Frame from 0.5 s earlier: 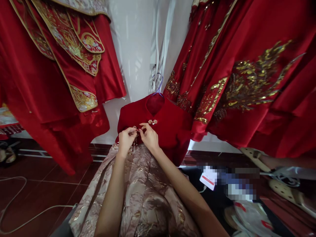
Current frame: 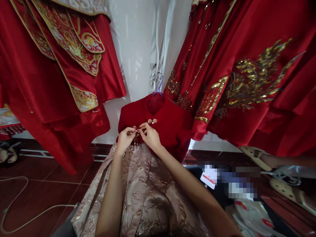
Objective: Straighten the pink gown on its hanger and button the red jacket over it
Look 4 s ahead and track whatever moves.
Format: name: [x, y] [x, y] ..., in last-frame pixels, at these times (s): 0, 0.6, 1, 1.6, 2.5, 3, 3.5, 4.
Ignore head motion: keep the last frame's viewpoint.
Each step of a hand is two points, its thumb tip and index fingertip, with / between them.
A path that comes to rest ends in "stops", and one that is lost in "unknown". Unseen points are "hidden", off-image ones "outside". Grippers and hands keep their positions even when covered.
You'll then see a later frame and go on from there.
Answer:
left hand: [135, 133]/[135, 131] [142, 151]/[134, 138] [134, 142]/[122, 128] [133, 137]/[130, 135] [123, 131]/[124, 128] unknown
right hand: [141, 131]/[141, 128] [156, 141]/[154, 141] [150, 147]/[148, 143] [147, 151]/[150, 150] [150, 147]/[153, 145] [147, 146]/[148, 143] [147, 151]/[148, 145] [149, 152]/[149, 149]

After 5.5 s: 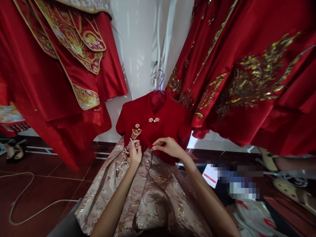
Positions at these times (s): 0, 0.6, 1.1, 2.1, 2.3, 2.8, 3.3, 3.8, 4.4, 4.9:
left hand: [139, 145]/[139, 142] [144, 148]/[143, 145] [144, 147]/[142, 145] [147, 148]/[146, 143] [146, 149]/[145, 143] [148, 149]/[147, 143] [146, 150]/[146, 144] [145, 150]/[144, 144] stops
right hand: [154, 148]/[153, 146] [146, 144]/[146, 141] [146, 147]/[143, 146] [151, 149]/[147, 141] [152, 148]/[147, 139] [151, 147]/[148, 138] [149, 148]/[146, 139] stops

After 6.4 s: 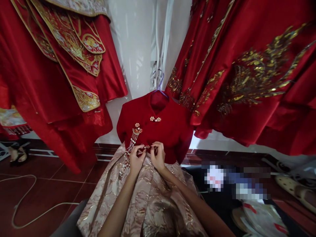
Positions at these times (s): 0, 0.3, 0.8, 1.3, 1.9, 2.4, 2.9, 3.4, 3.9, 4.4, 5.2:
red velvet jacket: [156, 126] [156, 125] [156, 125] [157, 126] [157, 127] [158, 127] [158, 127] [158, 127] [160, 111] [156, 124] [151, 124]
pink brocade gown: [146, 194] [146, 194] [146, 194] [146, 194] [146, 194] [146, 194] [146, 194] [146, 194] [146, 194] [149, 173] [149, 172]
left hand: [146, 151]/[144, 147] [145, 150]/[144, 148] [145, 150]/[144, 149] [141, 140]/[142, 140] [142, 129]/[142, 127] [158, 124]/[158, 121] [159, 122]/[160, 123] [153, 114]/[153, 112] [131, 108]/[132, 99] [125, 134]/[124, 136] [130, 105]/[129, 110]
right hand: [154, 149]/[152, 147] [151, 148]/[150, 145] [150, 151]/[149, 147] [151, 153]/[151, 148] [150, 153]/[151, 148] [150, 153]/[151, 148] [146, 157]/[148, 149] [157, 108]/[157, 106] [175, 114]/[185, 114] [188, 107]/[189, 114] [188, 107]/[185, 109]

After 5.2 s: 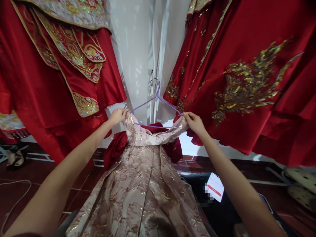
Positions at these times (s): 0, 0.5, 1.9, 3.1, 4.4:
pink brocade gown: [144, 181] [142, 182] [142, 188] [143, 182] [142, 179]
left hand: [127, 111]/[126, 116] [129, 127]/[126, 129] [145, 133]/[144, 134] [121, 117]/[120, 120] [125, 139]/[125, 136]
right hand: [184, 114]/[181, 116] [190, 132]/[189, 137] [196, 133]/[194, 137] [176, 106]/[177, 108] [174, 107]/[175, 111]

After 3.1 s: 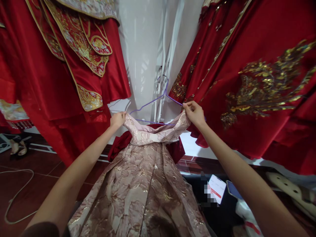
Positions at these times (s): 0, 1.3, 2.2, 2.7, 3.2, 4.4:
red velvet jacket: [151, 128] [152, 129] [145, 124] [143, 121] [152, 119] [160, 124]
pink brocade gown: [147, 179] [147, 177] [150, 181] [151, 196] stops
purple wire hanger: [162, 107] [161, 108] [164, 107] [164, 108] [164, 94] [164, 94]
left hand: [125, 113]/[124, 116] [127, 135]/[128, 132] [151, 103]/[151, 98] [149, 108]/[146, 110] [146, 114]/[142, 114] [148, 113]/[146, 113]
right hand: [183, 104]/[184, 106] [181, 105]/[182, 110] [181, 107]/[181, 112] [171, 110]/[175, 111] [176, 105]/[181, 103] [167, 116]/[171, 117]

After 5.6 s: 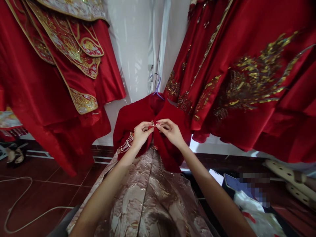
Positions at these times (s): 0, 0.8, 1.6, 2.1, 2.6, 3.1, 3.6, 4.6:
left hand: [155, 129]/[152, 125] [155, 129]/[155, 129] [155, 128]/[156, 128] [147, 132]/[154, 132] [148, 146]/[149, 144] [138, 139]/[136, 134] [136, 137]/[135, 132] [134, 137]/[132, 133]
right hand: [158, 127]/[158, 124] [158, 126]/[157, 122] [157, 127]/[157, 119] [163, 141]/[160, 140] [158, 148]/[155, 142] [155, 147]/[154, 142] [143, 134]/[144, 128] [140, 135]/[140, 133]

